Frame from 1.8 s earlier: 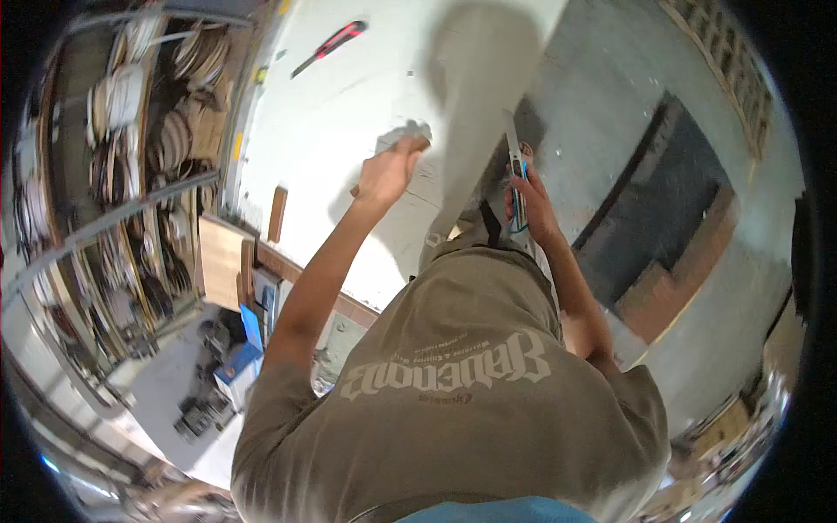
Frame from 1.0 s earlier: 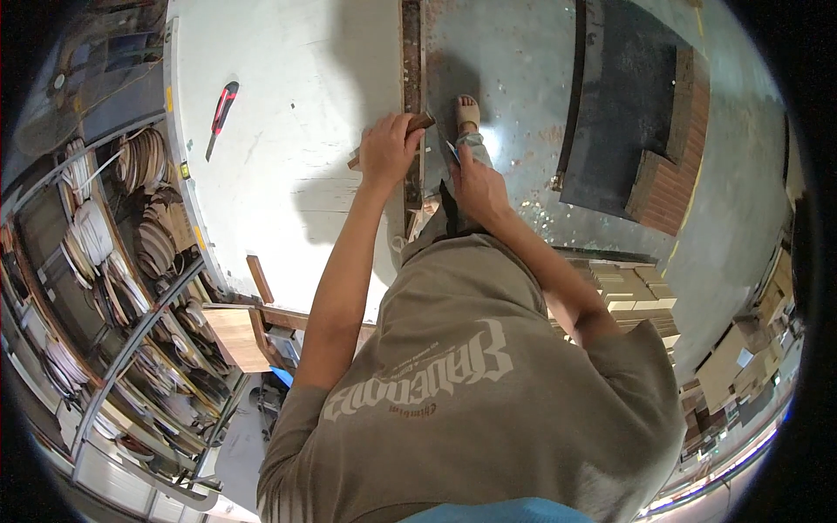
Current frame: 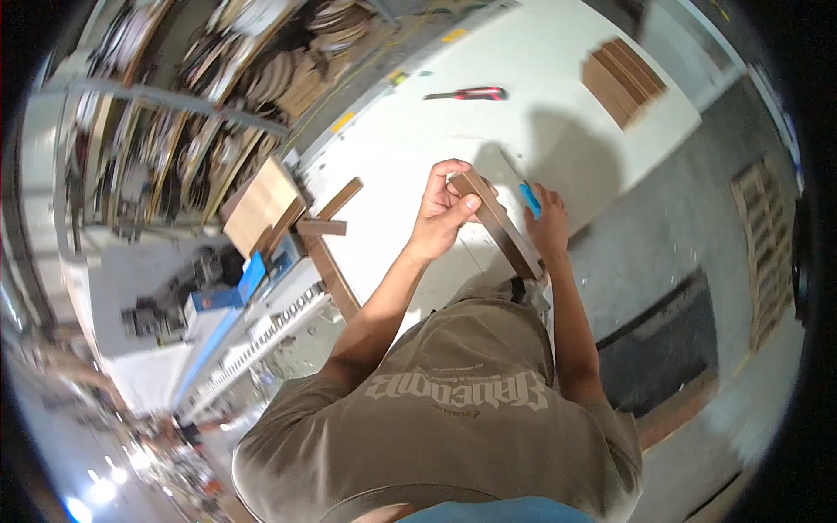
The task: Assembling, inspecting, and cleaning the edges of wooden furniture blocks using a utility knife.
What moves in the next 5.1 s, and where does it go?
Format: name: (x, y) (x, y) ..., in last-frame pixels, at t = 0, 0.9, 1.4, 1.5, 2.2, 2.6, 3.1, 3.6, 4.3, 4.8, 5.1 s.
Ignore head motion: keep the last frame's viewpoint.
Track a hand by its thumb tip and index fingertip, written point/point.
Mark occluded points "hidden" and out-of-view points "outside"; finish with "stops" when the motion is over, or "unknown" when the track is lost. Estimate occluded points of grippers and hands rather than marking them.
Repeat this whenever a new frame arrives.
blue utility knife: (526, 192) (500, 165) stops
brown wooden block: (497, 225) (427, 192) (401, 194) (400, 195) (446, 198) (606, 66) hidden hidden hidden hidden hidden
brown wooden block: (340, 199) (340, 199) (340, 199) (340, 199) (340, 199) (340, 199) (340, 199) (344, 196) (365, 200) (397, 253) (400, 250)
brown wooden block: (322, 228) (322, 228) (322, 228) (322, 228) (322, 228) (322, 228) (322, 228) (331, 227) (369, 271) (348, 304) (348, 304)
brown wooden block: hidden hidden hidden hidden hidden (316, 237) (316, 237) (331, 239) (394, 275) (386, 291) (370, 311)
left hand: (475, 195)/(466, 161) (350, 191)/(351, 183) (394, 203)/(326, 164) (388, 202)/(326, 167) (399, 198)/(398, 186) (460, 235)/(461, 220) (373, 243)/(361, 219) (387, 227)/(364, 207) (417, 263)/(385, 278) (393, 287)/(383, 288) (376, 305)/(368, 300)
right hand: (531, 204)/(538, 184) (495, 198)/(491, 175) (465, 239)/(462, 238) (467, 238)/(464, 239) (477, 222)/(486, 204) (617, 83)/(625, 74) (550, 92)/(557, 83) (379, 194)/(372, 183) (392, 203)/(386, 195) (439, 251)/(428, 244) (434, 251)/(431, 241)

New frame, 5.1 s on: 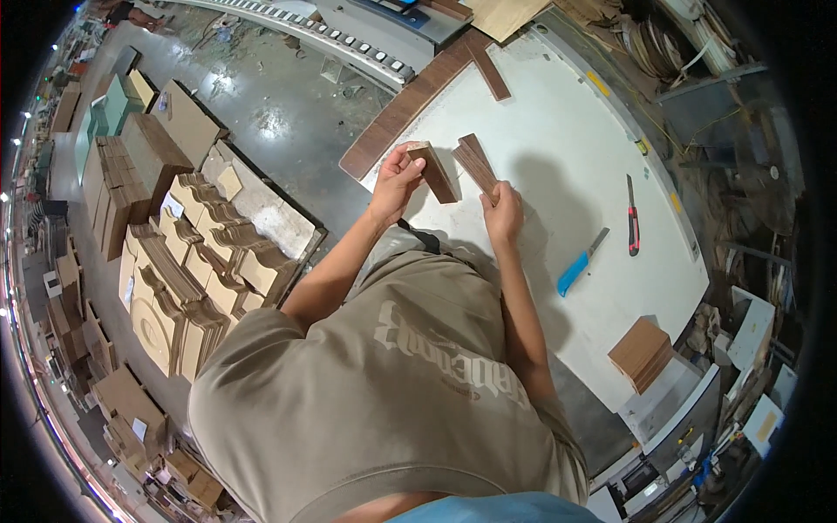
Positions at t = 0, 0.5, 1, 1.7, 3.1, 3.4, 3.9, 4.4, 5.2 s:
brown wooden block: (481, 165) (525, 187) (543, 194) (494, 213) (409, 152) (413, 162) (469, 116) (462, 150) (432, 108)
brown wooden block: (433, 173) (426, 179) (426, 171) (430, 186) (400, 159) (406, 167) (453, 119) (451, 152) (413, 116)
brown wooden block: (488, 71) (488, 71) (488, 71) (488, 71) (487, 48) (488, 63) (487, 125) (473, 149) (459, 107)
left hand: (420, 160)/(419, 145) (408, 151)/(407, 136) (405, 148)/(411, 142) (404, 151)/(399, 147) (395, 153)/(412, 148) (401, 149)/(419, 150) (483, 152)/(468, 119) (470, 167)/(458, 143) (470, 150)/(460, 115)
right hand: (483, 198)/(496, 195) (530, 196)/(521, 189) (517, 202)/(526, 189) (522, 220)/(522, 222) (500, 82)/(506, 72) (495, 92)/(504, 80) (470, 162)/(485, 134) (461, 168)/(471, 147) (469, 174)/(484, 144)

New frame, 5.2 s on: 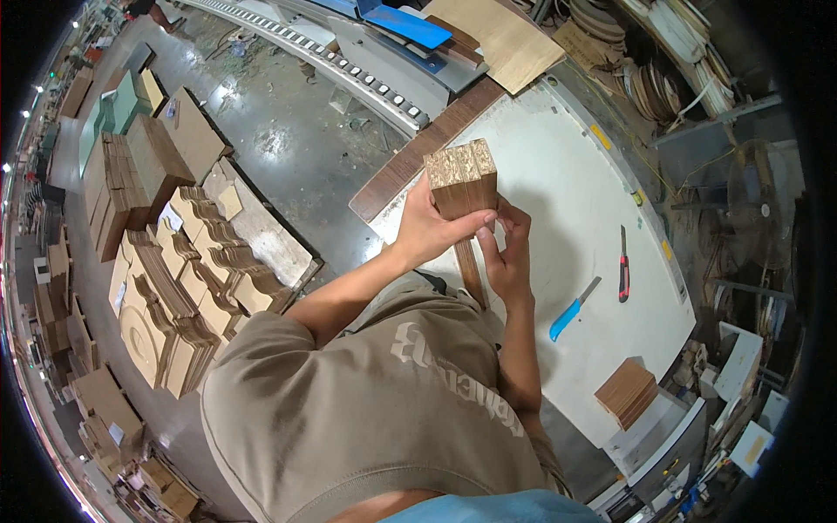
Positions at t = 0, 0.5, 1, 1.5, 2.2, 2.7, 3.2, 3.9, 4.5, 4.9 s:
brown wooden block: (462, 177) (457, 174) (461, 202) (469, 209) (599, 319) (608, 376) hidden hidden hidden hidden
brown wooden block: (443, 182) (438, 179) (453, 217) (460, 223) (595, 315) (604, 370) hidden hidden hidden hidden
brown wooden block: (481, 173) (475, 170) (474, 194) (490, 203) (614, 334) (617, 386) hidden hidden hidden hidden
brown wooden block: hidden hidden hidden hidden hidden (517, 121) (517, 121) (505, 121) (568, 239) (579, 241)
left hand: (486, 212)/(478, 176) (489, 216)/(475, 176) (438, 157)/(472, 172) (448, 160)/(480, 174) (554, 262)/(550, 255) (519, 252)/(517, 245) (488, 223)/(486, 221) (504, 141)/(487, 136) (529, 220)/(540, 238) (532, 230)/(539, 247)
right hand: (480, 230)/(497, 204) (485, 239)/(500, 209) (453, 242)/(491, 184) (453, 246)/(499, 192) (586, 345)/(581, 342) (602, 387)/(595, 386) (595, 357)/(595, 349) (557, 324)/(558, 322) (525, 251)/(547, 237) (530, 265)/(546, 253)

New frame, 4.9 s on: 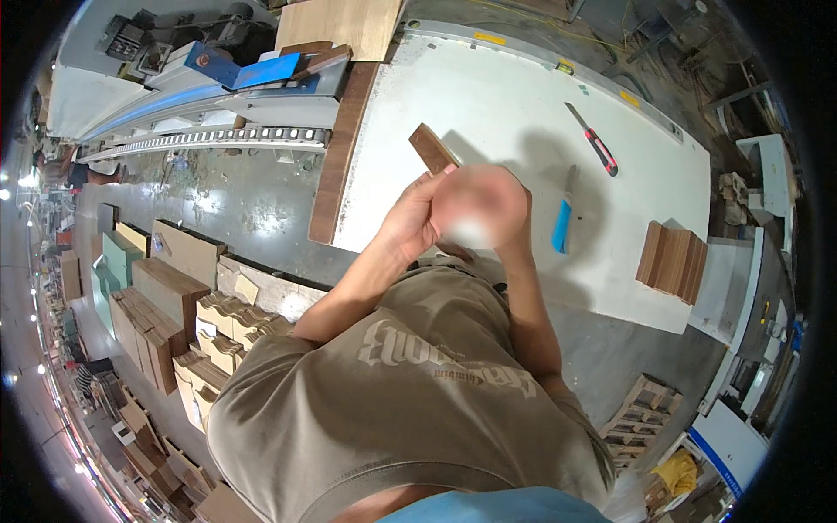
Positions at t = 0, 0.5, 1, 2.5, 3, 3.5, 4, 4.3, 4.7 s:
brown wooden block: (434, 152) (428, 158) (442, 162) (604, 199) (649, 253) hidden hidden hidden hidden
brown wooden block: hidden hidden hidden hidden (304, 45) (304, 45) (323, 49) (361, 26) (337, 41)
left hand: (445, 168)/(465, 178) (447, 166)/(424, 139) (424, 158)/(391, 119) (418, 169)/(418, 140) (406, 155)/(397, 143) stops
right hand: (461, 200)/(470, 180) (472, 204)/(475, 190) (482, 197)/(490, 185) (576, 223)/(598, 226) (646, 254)/(658, 275) (348, 50)/(354, 45) (347, 54)/(352, 45) (372, 32)/(380, 23) (371, 50)/(382, 32)

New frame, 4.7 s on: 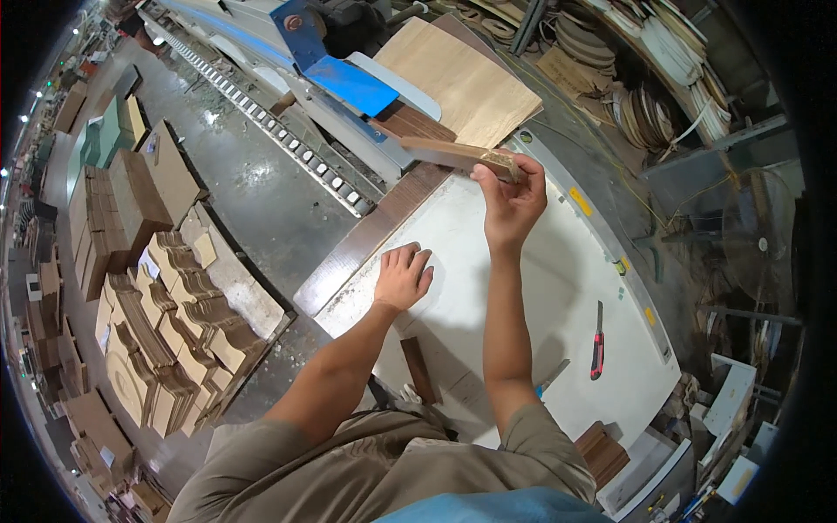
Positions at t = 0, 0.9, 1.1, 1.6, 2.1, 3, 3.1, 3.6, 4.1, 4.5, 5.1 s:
brown wooden block: (460, 157) (426, 128) (420, 131) (459, 268) (447, 375) (499, 428) (501, 428) (457, 399) (442, 405) (445, 400) (475, 397)
brown wooden block: (412, 126) (423, 133) (421, 137) (459, 263) (427, 356) (461, 381) (463, 381) (437, 379) (442, 390) (447, 389) (465, 402)
left hand: (430, 271)/(429, 253) (440, 268)/(435, 252) (438, 267)/(432, 250) (444, 261)/(441, 240) (424, 352)/(441, 329) (466, 409)/(480, 381) (467, 410)/(481, 381) (423, 355)/(450, 316) (440, 343)/(440, 299) (426, 325)/(432, 322) (464, 384)/(466, 338)
right hand: (478, 170)/(504, 158) (435, 127)/(460, 126) (439, 137)/(455, 135) (486, 282)/(497, 276) (477, 368)/(497, 347) (502, 382)/(522, 367) (501, 382)/(522, 367) (458, 391)/(461, 372) (487, 404)/(460, 378) (472, 409)/(458, 384) (440, 402)/(463, 395)

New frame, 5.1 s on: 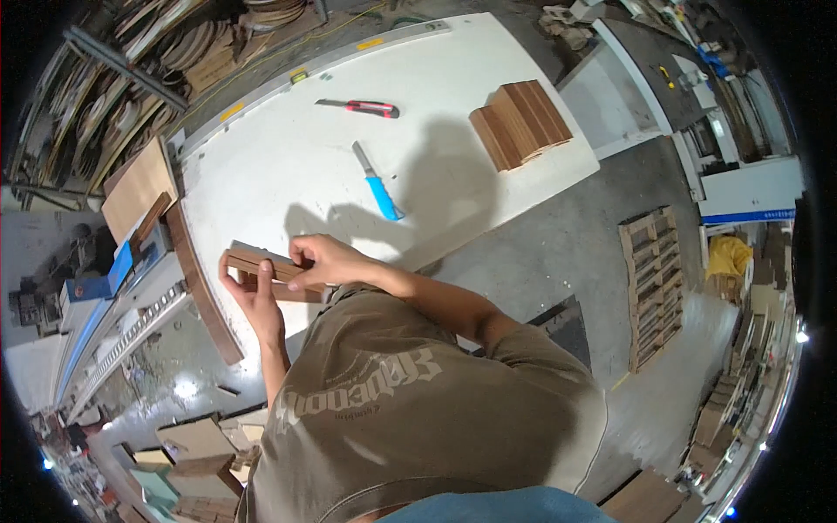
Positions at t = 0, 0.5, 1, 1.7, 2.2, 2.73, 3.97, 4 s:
blue utility knife: (378, 187) (378, 187) (378, 187) (378, 187) (380, 181) (381, 185) (456, 293) (456, 293)
brown wooden block: (290, 293) (290, 293) (290, 293) (287, 275) (294, 254) (287, 242) (424, 267) (423, 267)
brown wooden block: (269, 259) (496, 119) hidden hidden hidden hidden hidden hidden
brown wooden block: (265, 269) (486, 124) hidden hidden hidden hidden hidden hidden
left hand: (264, 264)/(228, 251) (299, 255)/(282, 230) (251, 285)/(240, 279) (296, 290)/(273, 271) (314, 247)/(313, 234) (299, 259)/(299, 248) (434, 269)/(443, 255) (434, 268)/(442, 255)
right hand: (293, 289)/(303, 266) (496, 140)/(506, 136) (492, 143)/(500, 140) (350, 247)/(347, 236) (390, 205)/(391, 181) (391, 199)/(395, 180) (443, 314)/(453, 301) (442, 314)/(452, 301)

